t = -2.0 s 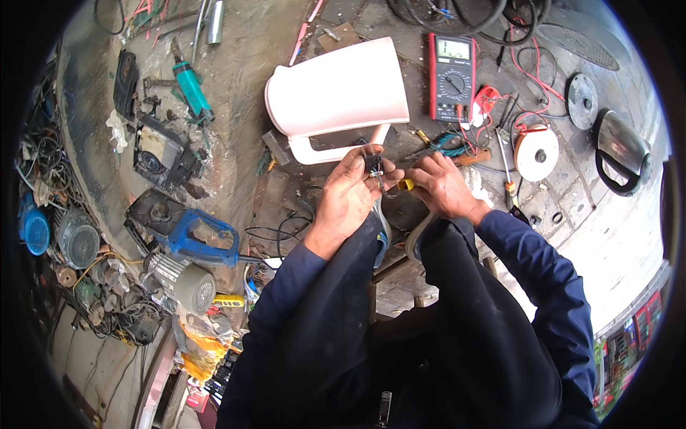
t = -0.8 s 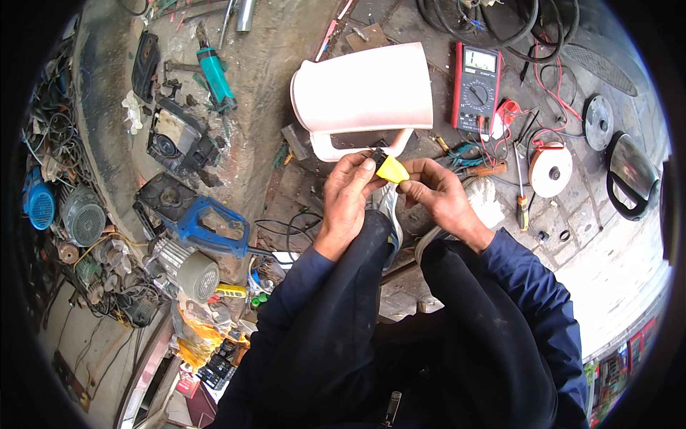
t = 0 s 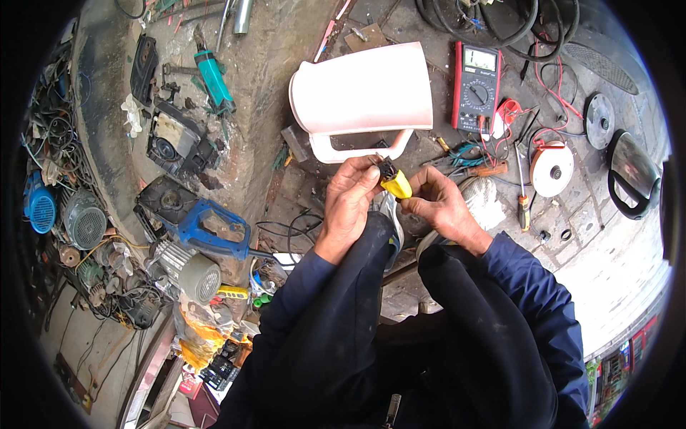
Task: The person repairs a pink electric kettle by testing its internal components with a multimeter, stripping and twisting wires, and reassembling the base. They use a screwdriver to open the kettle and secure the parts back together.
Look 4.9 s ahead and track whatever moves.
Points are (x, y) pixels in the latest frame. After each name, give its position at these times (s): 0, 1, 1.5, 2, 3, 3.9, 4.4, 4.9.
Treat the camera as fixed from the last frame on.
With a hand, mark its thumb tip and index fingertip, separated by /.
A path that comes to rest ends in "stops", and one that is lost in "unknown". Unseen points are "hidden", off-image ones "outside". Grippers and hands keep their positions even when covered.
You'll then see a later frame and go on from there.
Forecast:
yellow plug housing: (397, 186) (398, 190) (397, 193) (398, 195) (396, 202) (394, 198) (388, 197) (394, 198)
black pronged plug insert: (387, 168) (388, 172) (384, 182) (382, 184) (380, 195) (379, 190) hidden hidden
left hand: (372, 170)/(377, 160) (372, 169)/(374, 162) (373, 173)/(373, 166) (372, 188)/(368, 167) (374, 209)/(367, 179) (376, 201)/(371, 182) (370, 193)/(372, 177) (375, 198)/(373, 188)
right hand: (403, 204)/(410, 193) (404, 208)/(407, 195) (401, 212)/(410, 196) (401, 214)/(412, 190) (396, 219)/(401, 192) (393, 216)/(394, 193) (393, 212)/(390, 185) (397, 212)/(393, 185)

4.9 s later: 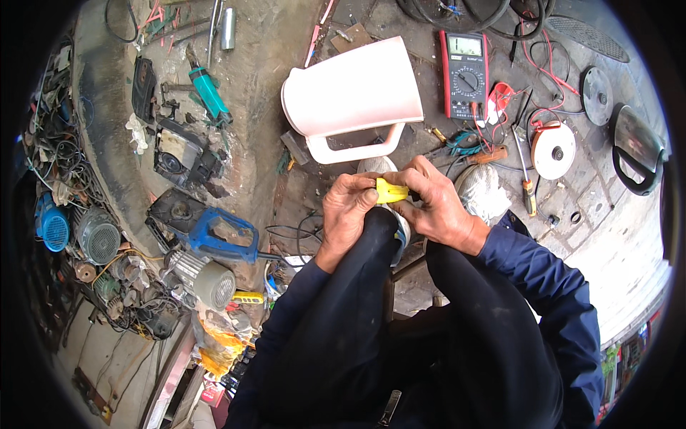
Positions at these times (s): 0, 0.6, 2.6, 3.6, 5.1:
left hand: (372, 193)/(370, 184) (382, 193)/(373, 170) (384, 191)/(382, 164) stops
right hand: (395, 205)/(388, 178) (410, 204)/(404, 169) (515, 104)/(518, 100) (402, 187)/(406, 185) (411, 178)/(417, 185)

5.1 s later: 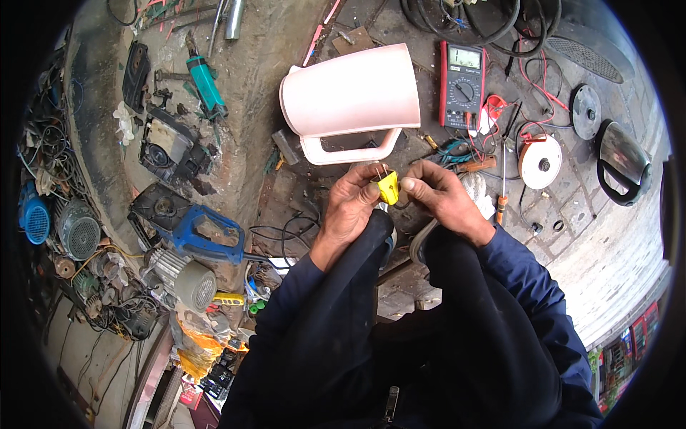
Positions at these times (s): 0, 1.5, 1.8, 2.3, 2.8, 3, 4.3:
orange and black screwdriver: (503, 198) (544, 199) (495, 195) (480, 190) (479, 189) (479, 189) (484, 178)
right hand: (406, 182)/(410, 190) (588, 242)/(598, 205) (556, 208)/(563, 186) (541, 200)/(550, 182) (539, 200)/(550, 184) (539, 200)/(549, 183) (530, 169)/(538, 159)

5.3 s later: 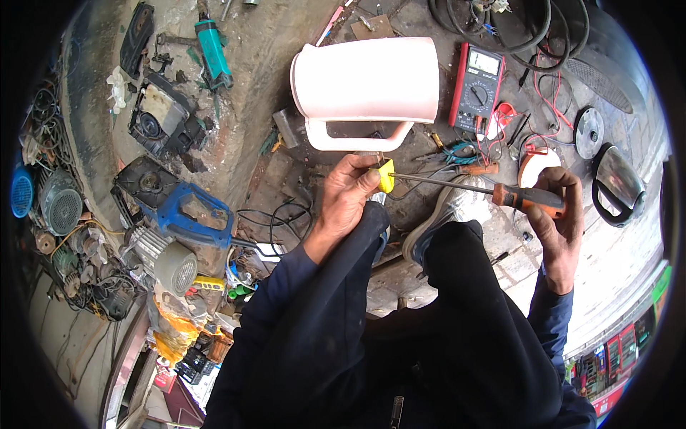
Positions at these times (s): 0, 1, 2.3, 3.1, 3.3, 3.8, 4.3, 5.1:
right hand: (543, 200)/(547, 185) (532, 195)/(542, 182) (535, 187)/(535, 182) (524, 186)/(521, 197) (526, 189)/(523, 188) (519, 193)/(518, 190) (528, 194)/(532, 175) (525, 188)/(524, 173)

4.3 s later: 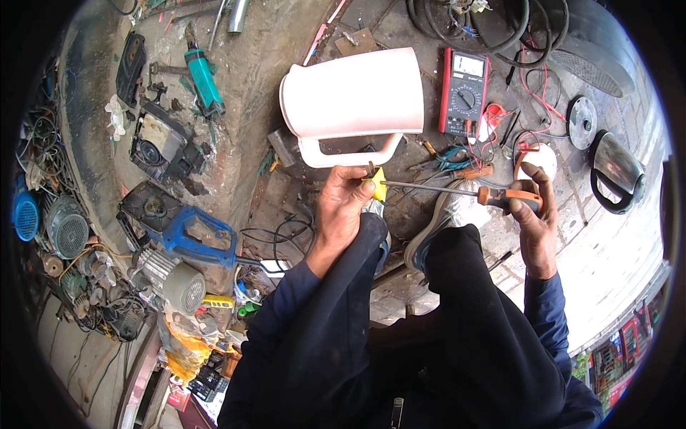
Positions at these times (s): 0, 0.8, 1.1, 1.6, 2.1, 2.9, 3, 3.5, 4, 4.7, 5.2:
pink electric kettle: (352, 99) (352, 99) (352, 99) (352, 99) (350, 100) (379, 79) (385, 84) (378, 100) (378, 100) (363, 58) (373, 96)
yellow plug housing: (378, 184) (381, 185) (392, 197) (428, 221) (397, 237) stops
orange and black screwdriver: (485, 195) (483, 194) (508, 214) (508, 226) stops
left hand: (370, 185)/(363, 174) (375, 187)/(368, 176) (392, 199)/(385, 180) (436, 236)/(431, 208) (328, 153)/(333, 143) (400, 166)/(372, 143) (404, 169)/(377, 145) (403, 174)/(385, 149) (395, 172)/(384, 148) (414, 140)/(405, 119) (385, 79)/(388, 81)
right hand: (520, 194)/(524, 174) (518, 188)/(517, 173) (529, 211)/(523, 213) (521, 229)/(512, 234) (505, 192)/(502, 189) (392, 140)/(383, 134) (392, 141)/(383, 135) (394, 143)/(389, 133) (392, 141)/(388, 134) (410, 153)/(415, 131) (411, 156)/(416, 131)

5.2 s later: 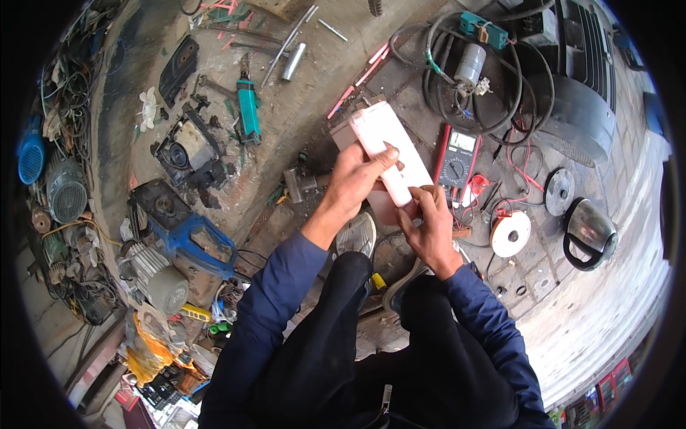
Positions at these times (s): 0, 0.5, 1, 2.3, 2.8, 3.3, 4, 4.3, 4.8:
orange and black screwdriver: (486, 280) (486, 280) (486, 280) (486, 280) (486, 280) (486, 280) (481, 281) (503, 293) (472, 230)
wooden-handled screwdriver: (460, 233) (460, 233) (448, 232) (490, 226) (469, 259) (449, 233) stops
left hand: (394, 148)/(396, 149) (397, 170)/(398, 158) (392, 168)/(392, 159) (408, 163)/(405, 148) stops
right hand: (403, 212)/(411, 192) (420, 210)/(427, 190) (468, 234)/(470, 241) (541, 233)/(556, 205) (489, 257)/(481, 257) (474, 252)/(480, 249) (485, 293)/(493, 287) (514, 308)/(521, 302) (512, 242)/(534, 231)

